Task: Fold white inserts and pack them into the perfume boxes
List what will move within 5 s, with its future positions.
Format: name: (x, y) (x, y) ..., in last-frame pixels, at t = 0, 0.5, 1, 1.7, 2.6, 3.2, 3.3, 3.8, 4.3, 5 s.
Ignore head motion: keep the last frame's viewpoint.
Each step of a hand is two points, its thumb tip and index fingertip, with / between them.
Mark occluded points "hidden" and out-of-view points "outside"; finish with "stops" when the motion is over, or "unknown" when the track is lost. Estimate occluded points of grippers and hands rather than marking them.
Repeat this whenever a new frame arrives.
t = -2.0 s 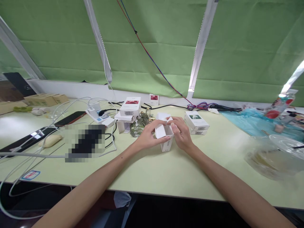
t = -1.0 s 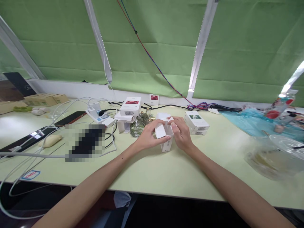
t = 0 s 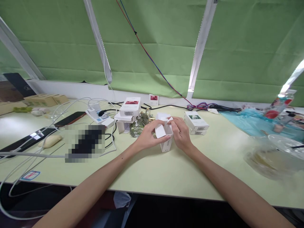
left hand: (170, 136)/(166, 127) (170, 136)/(167, 127) (170, 136)/(166, 125) (170, 137)/(164, 123) stops
right hand: (173, 123)/(168, 127) (173, 124)/(168, 127) (173, 123)/(167, 121) (170, 125)/(169, 118) (173, 123)/(171, 120) (173, 123)/(170, 119) (173, 123)/(170, 118) (173, 123)/(171, 117) stops

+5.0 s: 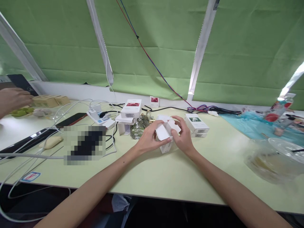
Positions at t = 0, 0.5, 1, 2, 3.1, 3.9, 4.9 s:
white perfume box with green picture and open flaps: (167, 134) (167, 134) (169, 129) (173, 117) (180, 114) (186, 112) (198, 117)
white perfume box with green picture: (198, 125) (198, 125) (198, 125) (198, 125) (198, 125) (190, 127) (191, 127)
left hand: (170, 139)/(165, 124) (170, 139)/(163, 120) (169, 140)/(159, 113) (159, 126)/(160, 121) (164, 130)/(164, 130) (165, 131)/(166, 133) (166, 133)/(166, 136)
right hand: (173, 130)/(172, 118) (173, 130)/(173, 118) (176, 128)/(182, 118) (186, 119)/(195, 114) (187, 117)/(198, 113) (193, 117)/(200, 114) (206, 120)/(214, 119)

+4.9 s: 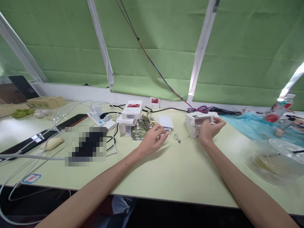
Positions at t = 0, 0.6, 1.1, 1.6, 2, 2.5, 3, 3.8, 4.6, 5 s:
white perfume box with green picture and open flaps: (199, 118) (199, 119) (198, 120) (193, 118) (191, 117) stops
left hand: (167, 134)/(167, 137) (167, 135)/(167, 137) (167, 135)/(167, 138) (168, 135)/(167, 138) (168, 135)/(167, 138) (168, 136)/(167, 139) (169, 139)/(166, 143) (170, 144)/(166, 150) (170, 146)/(169, 149) (170, 146)/(172, 148)
right hand: (207, 122)/(215, 120) (208, 121)/(215, 121) (206, 127)/(214, 124) (202, 126)/(208, 123) (196, 126)/(204, 122) (201, 124)/(207, 120) (182, 126)/(181, 122) (171, 133)/(168, 130) (168, 135)/(165, 129) (167, 136)/(165, 128)

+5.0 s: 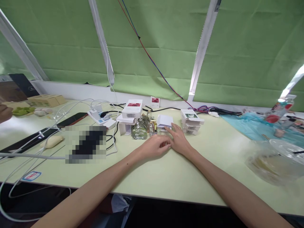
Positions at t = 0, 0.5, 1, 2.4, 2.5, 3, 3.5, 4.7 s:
flat white insert sheet: (165, 120) (165, 120) (164, 120) (165, 121) (165, 121) (167, 118) (170, 115) (168, 115)
left hand: (170, 146)/(172, 148) (170, 145)/(169, 150) (170, 146)/(168, 150) (170, 146)/(168, 150) (170, 146)/(168, 150) (170, 146)/(167, 149) (169, 144)/(166, 148) (165, 137)/(167, 131)
right hand: (167, 136)/(165, 127) (166, 135)/(167, 126) (167, 135)/(168, 127) (167, 135)/(169, 127) (167, 135)/(170, 127) (168, 134)/(171, 124) (170, 129)/(173, 118) (178, 126)/(175, 119)

